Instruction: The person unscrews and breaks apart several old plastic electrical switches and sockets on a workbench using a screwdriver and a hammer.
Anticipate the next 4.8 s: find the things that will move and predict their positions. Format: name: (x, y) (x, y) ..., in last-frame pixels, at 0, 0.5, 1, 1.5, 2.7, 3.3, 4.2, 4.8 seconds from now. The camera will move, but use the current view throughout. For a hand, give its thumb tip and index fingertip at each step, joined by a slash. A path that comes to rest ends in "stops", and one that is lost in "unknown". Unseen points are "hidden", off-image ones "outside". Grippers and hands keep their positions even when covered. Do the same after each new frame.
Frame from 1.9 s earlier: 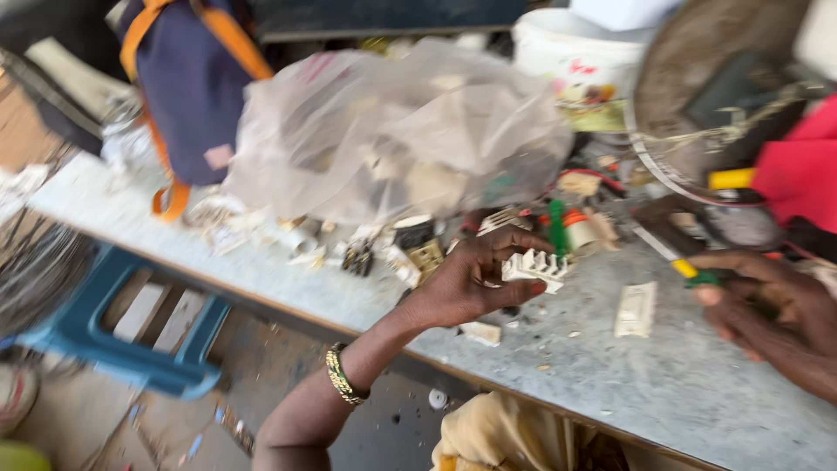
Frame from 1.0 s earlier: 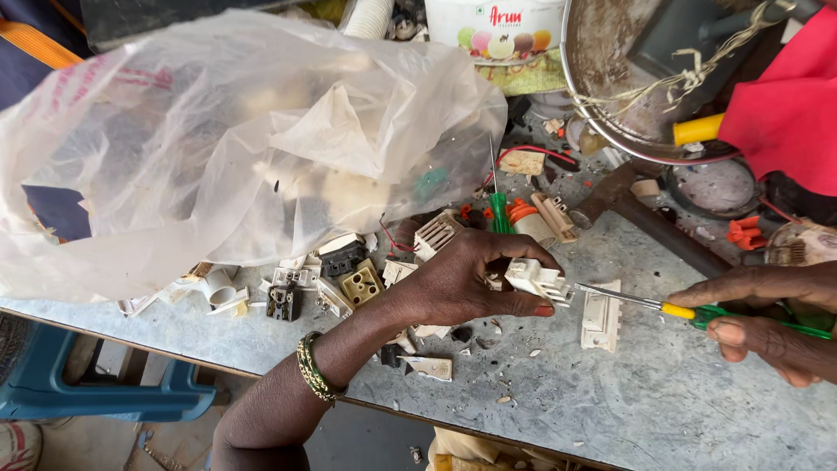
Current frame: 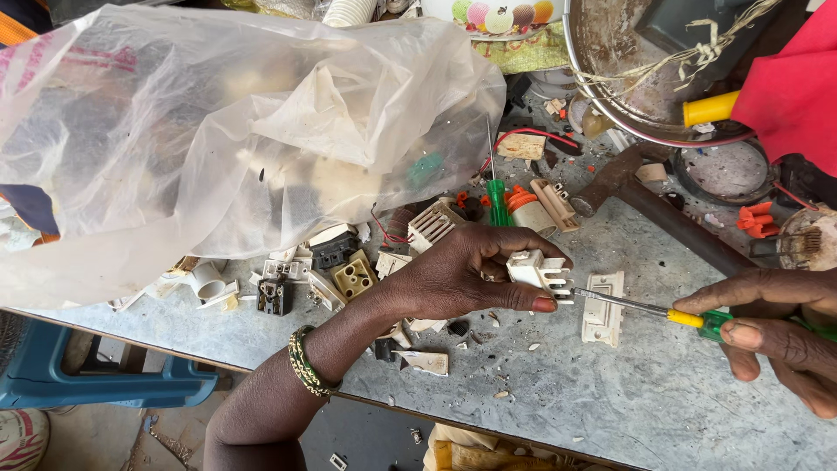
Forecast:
white ribbed switch block: (539, 273) (533, 285) (536, 287) (531, 293) (521, 281) stops
green screwdriver with yellow collar: (689, 319) (664, 322) (683, 328) (674, 342) (631, 325) (631, 326) (637, 318) (651, 310)
left hand: (544, 308)/(563, 267) (537, 319)/(553, 277) (539, 323)/(569, 281) (534, 329)/(564, 287) (529, 312)/(542, 269) stops
right hand: (726, 315)/(699, 304) (686, 333)/(675, 324) (680, 327)/(669, 314) (708, 364)/(669, 323) (648, 362)/(630, 307) (634, 360)/(631, 309) (645, 353)/(653, 322) (663, 324)/(660, 287)

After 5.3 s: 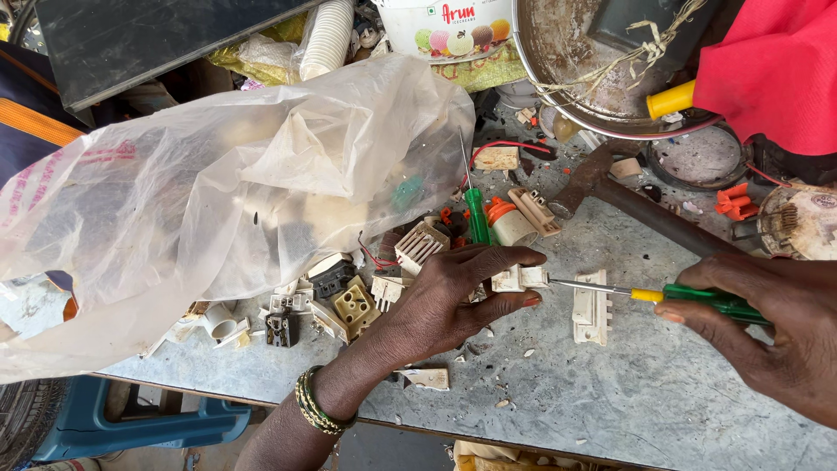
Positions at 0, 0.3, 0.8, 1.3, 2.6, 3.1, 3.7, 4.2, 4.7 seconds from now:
white ribbed switch block: (521, 279) (520, 281) (519, 282) (516, 279) (519, 281) (519, 280) (520, 279) (525, 281) (557, 299)
green screwdriver with yellow collar: (650, 296) (646, 297) (648, 292) (647, 294) (653, 290) (645, 297) (644, 293) (710, 236) (639, 346)
left hand: (534, 309)/(537, 260) (537, 311)/(542, 260) (534, 311)/(540, 264) (528, 310)/(532, 261) (534, 310)/(540, 261) (529, 308)/(536, 262) (531, 308)/(537, 259) (536, 315)/(544, 267) (564, 333)/(573, 279)
right hand: (667, 320)/(673, 308) (656, 323)/(667, 289) (661, 322)/(665, 281) (661, 322)/(660, 265) (669, 310)/(668, 280) (650, 333)/(656, 288) (665, 320)/(660, 278) (707, 268)/(707, 236) (645, 339)/(601, 298)

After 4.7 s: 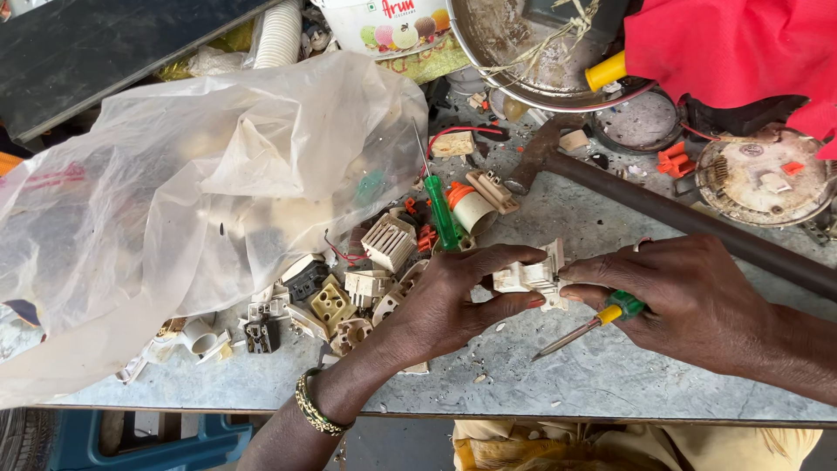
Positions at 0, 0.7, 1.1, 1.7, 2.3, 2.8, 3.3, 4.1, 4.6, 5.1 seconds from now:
white ribbed switch block: (526, 276) (538, 286) (537, 286) (535, 289) (486, 249) (517, 251) (507, 259) (488, 224) (492, 220) (492, 230)
green screwdriver with yellow collar: (609, 314) (610, 316) (608, 314) (610, 347) (783, 153) outside outside outside (741, 299) (741, 299)
flat white switch with terminals: (555, 259) (555, 259) (555, 259) (555, 259) (555, 259) (555, 259) (555, 259) (579, 277) (603, 252) (588, 253)
left hand: (534, 308)/(539, 255) (549, 320)/(558, 267) (551, 317)/(560, 265) (545, 320)/(551, 265) (502, 275)/(497, 230) (530, 279)/(524, 231) (518, 292)/(516, 237) (498, 250)/(491, 197) (504, 243)/(497, 195) (503, 253)/(501, 212)
right hand: (615, 308)/(570, 272) (616, 322)/(582, 277) (620, 316)/(582, 285) (635, 325)/(587, 294) (813, 178)/(789, 140) outside outside (600, 302)/(583, 232) (580, 233)/(555, 218) (570, 225)/(545, 214)

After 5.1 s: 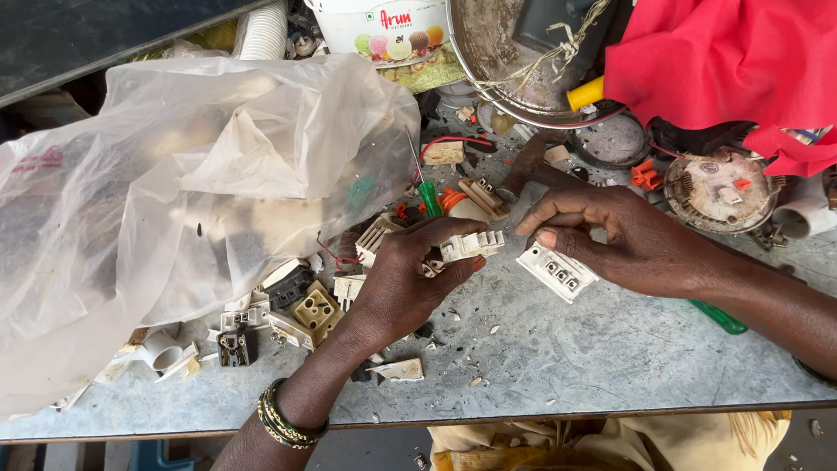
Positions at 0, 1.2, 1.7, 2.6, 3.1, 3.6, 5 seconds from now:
white ribbed switch block: (471, 246) (406, 214) (395, 202) (367, 210) stops
flat white switch with terminals: (556, 271) (536, 240) (419, 198) stops
black socket block: (237, 347) (237, 347) (237, 347) hidden hidden (217, 333) hidden
narrow white switch: (290, 331) (290, 331) (290, 331) (290, 331) (290, 331) (290, 331) (300, 314)
left hand: (482, 268)/(480, 229) (416, 237)/(416, 192) (404, 216)/(395, 176) (238, 287)/(237, 275) (269, 266)/(269, 259) (252, 328)/(218, 298) (308, 326)/(303, 290)
right hand: (542, 243)/(518, 234) (555, 221)/(544, 207) (533, 225)/(508, 191) (559, 223)/(543, 215) (563, 234)/(554, 226) (559, 213)/(554, 210) (558, 231)/(547, 228)

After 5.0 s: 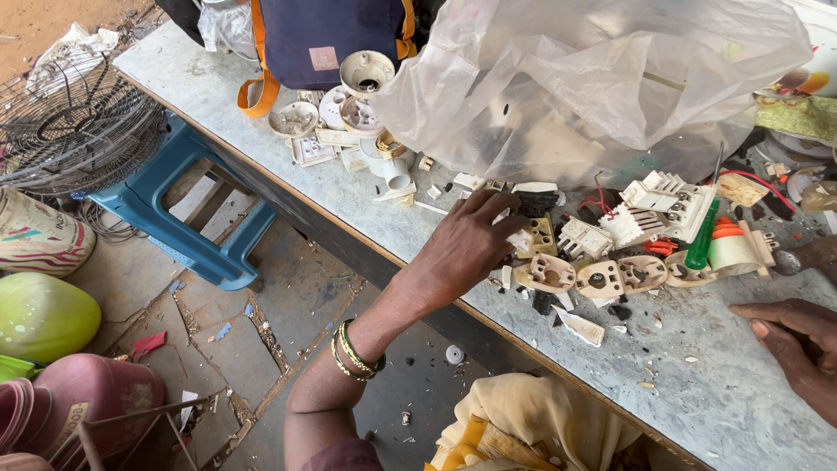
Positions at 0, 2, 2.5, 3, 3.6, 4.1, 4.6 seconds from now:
rusty hammer: (813, 258) (813, 258) hidden hidden outside outside outside
narrow white switch: (518, 241) (773, 362) (753, 315) outside (820, 347) (819, 349) (805, 348)
left hand: (505, 255)/(526, 224) (719, 364)/(686, 347) (743, 323)/(754, 302) (802, 378)/(793, 363) (774, 345)/(759, 322) (766, 353)/(739, 335) (772, 354)/(747, 333)
right hand: (752, 327)/(735, 318) (836, 272)/outside unknown

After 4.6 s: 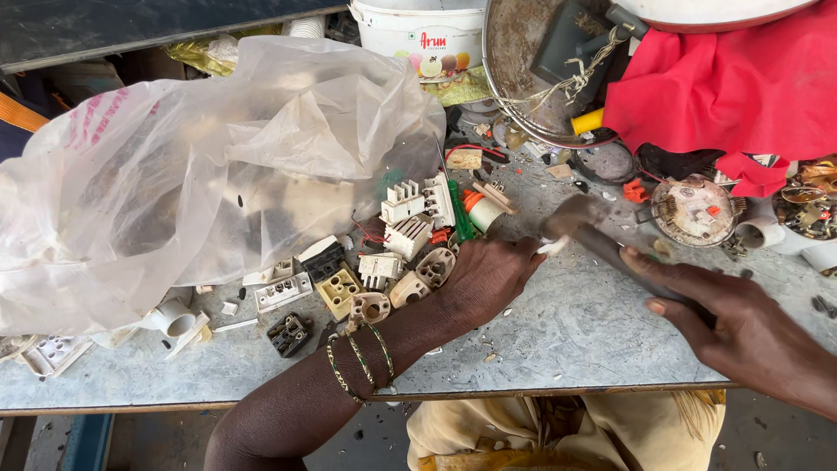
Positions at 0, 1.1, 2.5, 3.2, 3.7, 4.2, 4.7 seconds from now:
rusty hammer: (615, 256) (607, 263) (612, 251) (578, 237) (608, 273) stops
narrow white switch: (553, 246) (566, 262) hidden hidden hidden hidden hidden
beige switch: (493, 196) (493, 196) (493, 196) (493, 196) (490, 197) (503, 194) (552, 266)
left hand: (542, 261)/(523, 254) (537, 263)/(521, 262) (491, 207)/(483, 200) (461, 205)/(447, 201) (460, 199)/(450, 193) (513, 236)/(467, 225) (533, 256)/(530, 211)
right hand: (668, 290)/(658, 230) (676, 294)/(666, 239) (613, 288)/(612, 244) (579, 239)/(582, 213) (492, 189)/(477, 173) (527, 177)/(527, 169) (558, 239)/(552, 209)

